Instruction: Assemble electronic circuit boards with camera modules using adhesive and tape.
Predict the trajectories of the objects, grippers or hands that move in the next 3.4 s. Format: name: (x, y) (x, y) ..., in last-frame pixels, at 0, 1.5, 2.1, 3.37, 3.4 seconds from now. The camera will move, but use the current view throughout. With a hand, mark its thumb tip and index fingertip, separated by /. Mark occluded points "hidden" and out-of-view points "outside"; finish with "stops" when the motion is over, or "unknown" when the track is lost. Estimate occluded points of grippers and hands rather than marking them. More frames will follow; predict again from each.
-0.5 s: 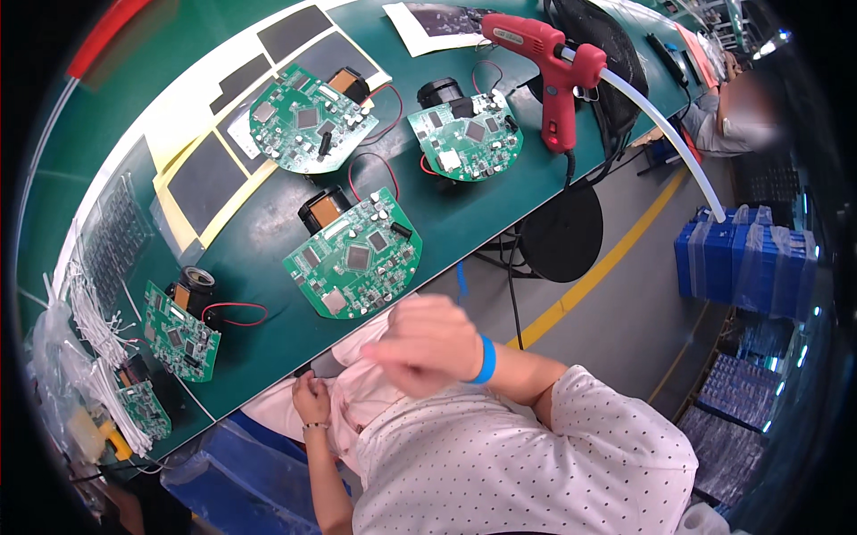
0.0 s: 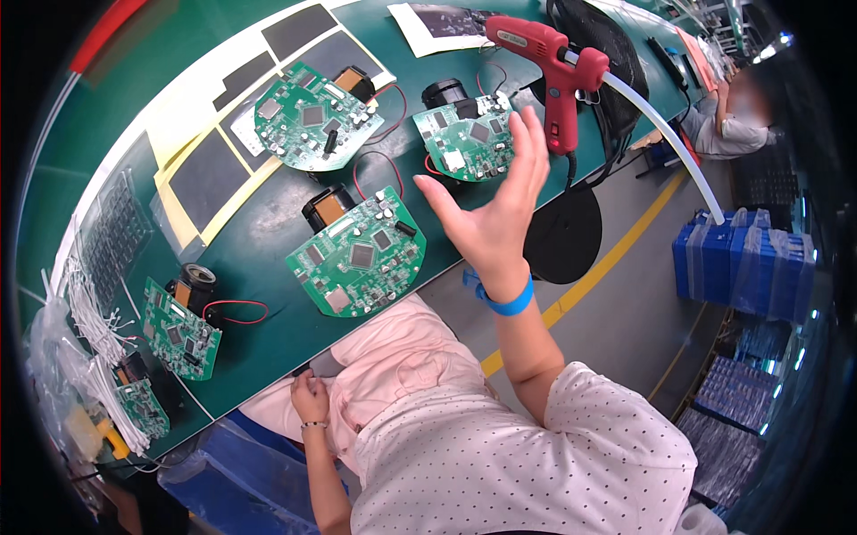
green circuit board with black lens module: (466, 135) (495, 146) (506, 147) (381, 251) (381, 251)
left hand: (317, 380)/(310, 373) (314, 372)/(306, 365) (314, 374)/(308, 367) (287, 399)/(283, 392) (277, 409)/(273, 402)
right hand: (437, 173)/(518, 117) (559, 164)/(508, 122) (462, 184)/(582, 152) (419, 360)/(520, 331) (389, 409)/(479, 375)

